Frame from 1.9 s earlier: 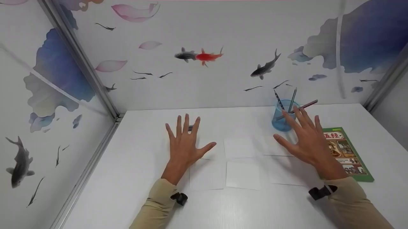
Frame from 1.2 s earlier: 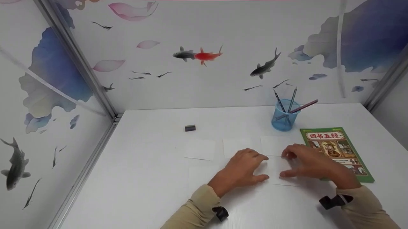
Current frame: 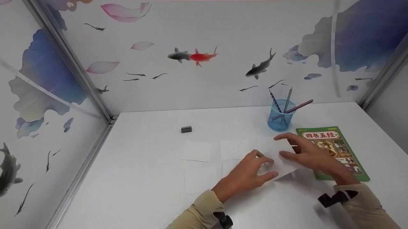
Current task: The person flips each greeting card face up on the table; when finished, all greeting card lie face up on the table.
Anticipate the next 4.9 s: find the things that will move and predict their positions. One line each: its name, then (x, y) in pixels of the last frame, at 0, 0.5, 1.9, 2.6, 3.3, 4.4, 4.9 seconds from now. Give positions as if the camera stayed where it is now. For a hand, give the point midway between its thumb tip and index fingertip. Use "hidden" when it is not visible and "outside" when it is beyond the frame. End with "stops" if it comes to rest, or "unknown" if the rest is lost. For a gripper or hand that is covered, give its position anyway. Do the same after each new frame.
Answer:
pink carnation greeting card: (279, 160) (271, 162) (276, 171) (281, 172) stops
red calligraphy card (桃李满天下): (236, 173) (236, 173) (236, 173) (236, 173) (238, 175) (236, 160) (234, 154)
left hand: (278, 169) (276, 160) (269, 161) (249, 167) (236, 175) (240, 161) (235, 157)
right hand: (278, 147) (272, 151) (274, 162) (277, 165) (245, 177) (238, 150) (243, 146)

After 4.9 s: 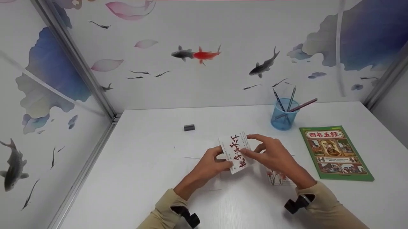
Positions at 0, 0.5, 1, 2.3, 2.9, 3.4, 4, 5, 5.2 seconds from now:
red calligraphy card (桃李满天下): (237, 153) (241, 172) (244, 172) stops
plum blossom greeting card: (205, 176) (205, 176) (205, 176) (205, 176) (205, 175) (205, 175) (205, 174) (208, 159) (206, 150)
left hand: (238, 155) (239, 162) (236, 170) (213, 169) (210, 179) (202, 181) (206, 177) (207, 152) (207, 149)
right hand: (246, 145) (241, 164) (248, 169) (218, 170) (213, 176) (213, 177) (212, 176) (213, 148) (217, 144)

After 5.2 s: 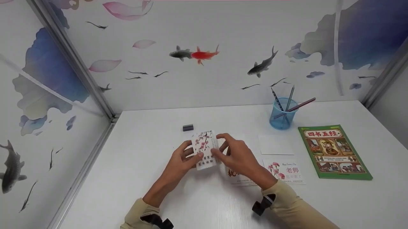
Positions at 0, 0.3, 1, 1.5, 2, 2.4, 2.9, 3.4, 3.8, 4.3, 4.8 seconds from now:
plum blossom greeting card: (205, 150) (207, 149) (200, 166) (199, 172) stops
red calligraphy card (老师您辛苦了): (276, 144) (276, 144) (276, 144) (276, 144) (276, 144) (276, 144) (276, 144) (276, 144) (274, 142) (268, 134) (266, 140)
left hand: (205, 149) (204, 152) (196, 156) (194, 167) (199, 165) (211, 161) (243, 154) (266, 149) (267, 151) (270, 138) (267, 138)
right hand: (216, 144) (219, 141) (210, 159) (211, 170) (214, 173) (218, 165) (268, 146) (280, 144) (279, 140) (269, 130) (269, 134)

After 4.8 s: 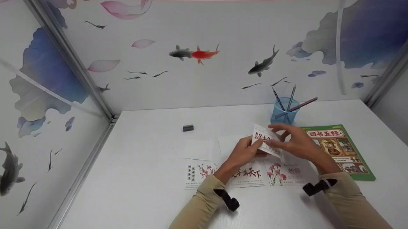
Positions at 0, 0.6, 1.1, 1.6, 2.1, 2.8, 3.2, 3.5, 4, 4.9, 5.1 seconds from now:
red calligraphy card (老师您辛苦了): (267, 141) (271, 139) (273, 139) (274, 143) (276, 143) stops
red calligraphy card (师恩难忘): (231, 144) (231, 144) (231, 144) (231, 144) (231, 144) (231, 144) (233, 144) (234, 143) (233, 136) (233, 140) (235, 137)
left hand: (268, 138) (263, 137) (264, 141) (271, 152) (269, 151) (226, 145) (228, 147) (229, 147) (234, 137) (234, 136) (238, 141)
right hand: (270, 135) (276, 132) (278, 142) (280, 141) (280, 142) (247, 141) (245, 143) (246, 140) (239, 132) (242, 132) (246, 129)

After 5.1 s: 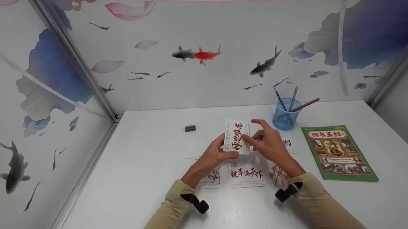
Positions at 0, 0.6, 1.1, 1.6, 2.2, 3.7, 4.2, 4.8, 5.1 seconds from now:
red calligraphy card (师恩难忘): (237, 137) (241, 148) (239, 147) (238, 136) (239, 146) stops
sunflower greeting card: (199, 149) (199, 149) (199, 149) (199, 149) (199, 149) (199, 150) (200, 148) (205, 147) (209, 139)
left hand: (240, 142) (243, 143) (237, 138) (230, 137) (234, 151) (193, 148) (196, 148) (199, 144) (203, 144)
right hand: (248, 130) (246, 136) (245, 133) (253, 131) (248, 147) (213, 148) (210, 148) (215, 143) (218, 129)

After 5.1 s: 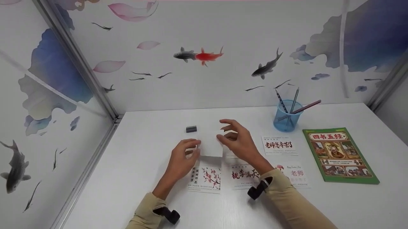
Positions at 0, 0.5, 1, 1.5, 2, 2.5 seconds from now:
sunflower greeting card: (210, 140) (206, 145) (206, 136) (206, 138) (205, 146) (203, 148)
left hand: (204, 145) (207, 145) (207, 140) (199, 139) (201, 150) (201, 153)
right hand: (220, 130) (212, 139) (218, 135) (221, 131) (216, 151) (214, 156)

